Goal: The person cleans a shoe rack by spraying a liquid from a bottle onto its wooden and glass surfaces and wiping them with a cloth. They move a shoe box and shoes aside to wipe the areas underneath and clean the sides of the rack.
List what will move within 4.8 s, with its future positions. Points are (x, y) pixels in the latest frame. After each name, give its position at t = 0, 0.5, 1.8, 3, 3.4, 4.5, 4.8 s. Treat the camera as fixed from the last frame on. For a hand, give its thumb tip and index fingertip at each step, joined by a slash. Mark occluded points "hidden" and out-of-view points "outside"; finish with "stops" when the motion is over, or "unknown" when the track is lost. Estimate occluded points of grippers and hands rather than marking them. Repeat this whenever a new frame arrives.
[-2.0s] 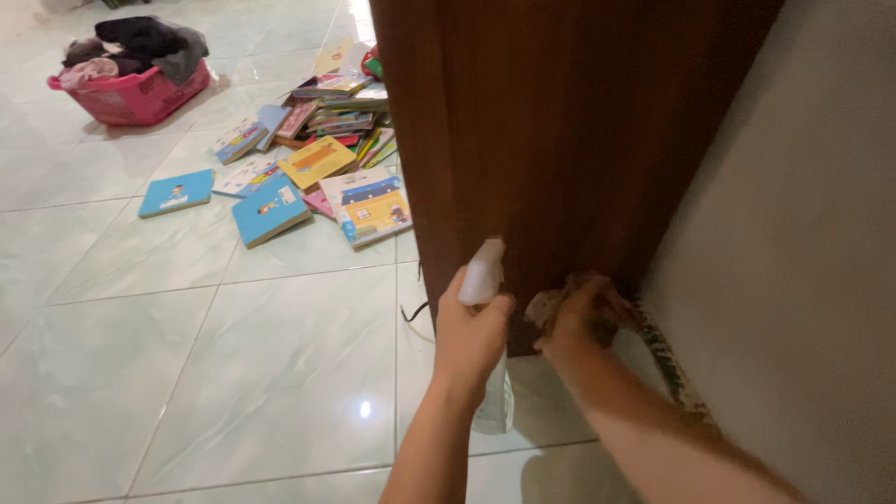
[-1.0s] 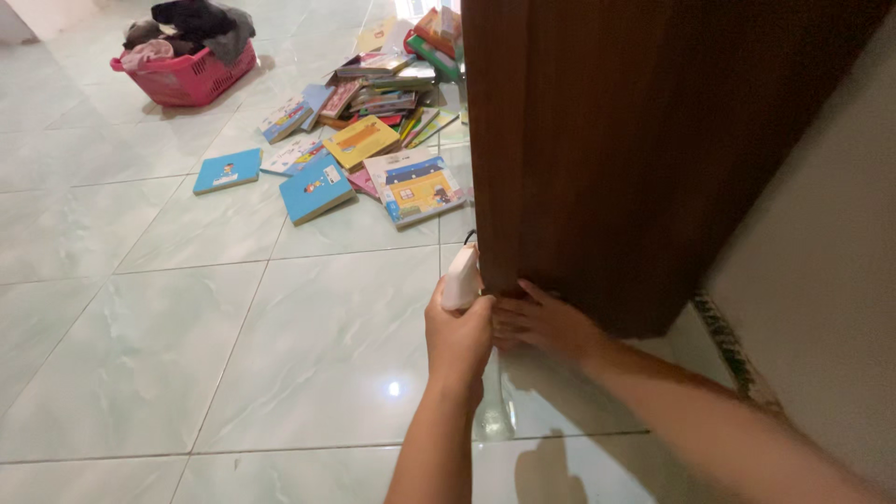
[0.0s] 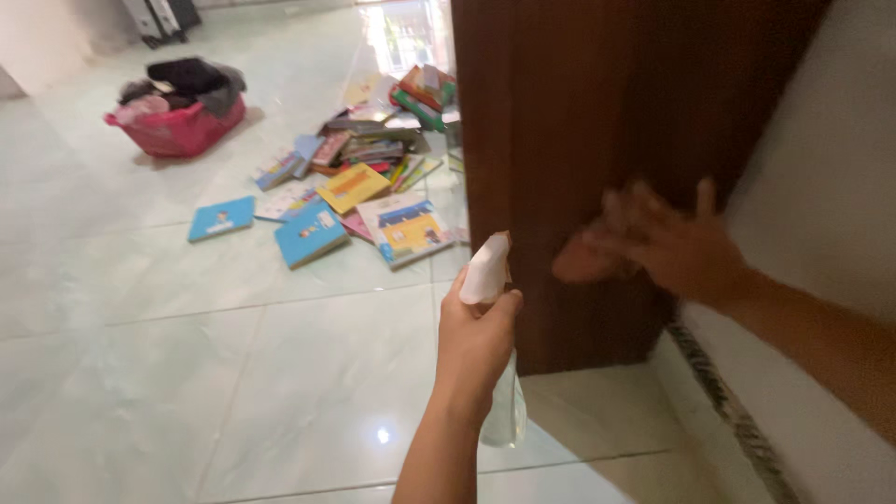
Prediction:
clear spray bottle with white nozzle: (494, 343) (48, 118) hidden outside outside outside outside
brown cleaning cloth: (605, 245) (353, 26) hidden outside outside outside outside
left hand: (517, 291)/(508, 257) outside unknown
right hand: (632, 252)/(582, 229) outside unknown

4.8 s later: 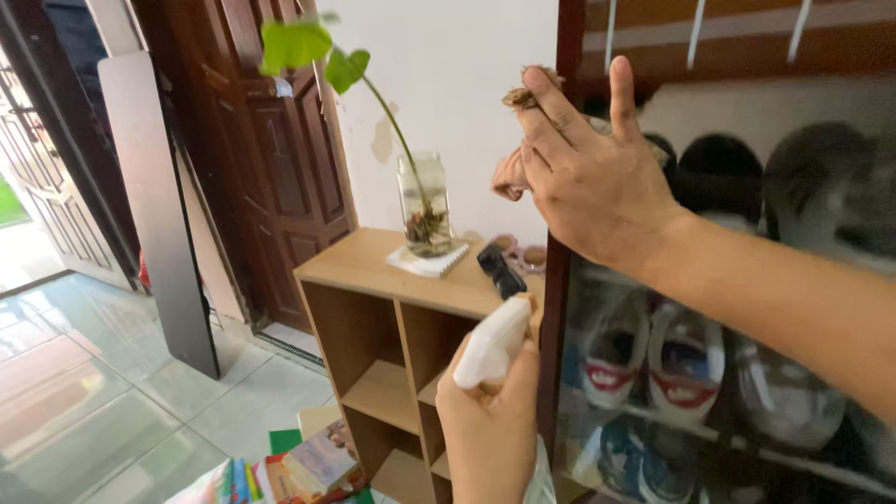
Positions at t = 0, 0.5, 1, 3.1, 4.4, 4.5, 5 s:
clear spray bottle with white nozzle: (510, 420) (503, 474) (501, 491) outside outside outside outside
brown cleaning cloth: (529, 140) (525, 348) (524, 344) outside outside outside outside
left hand: (529, 344)/(521, 310) (506, 405)/(501, 392) (527, 468)/(508, 439) outside outside outside outside
right hand: (534, 184)/(534, 156) (524, 371)/(507, 335) (546, 366)/(526, 328) outside outside outside outside

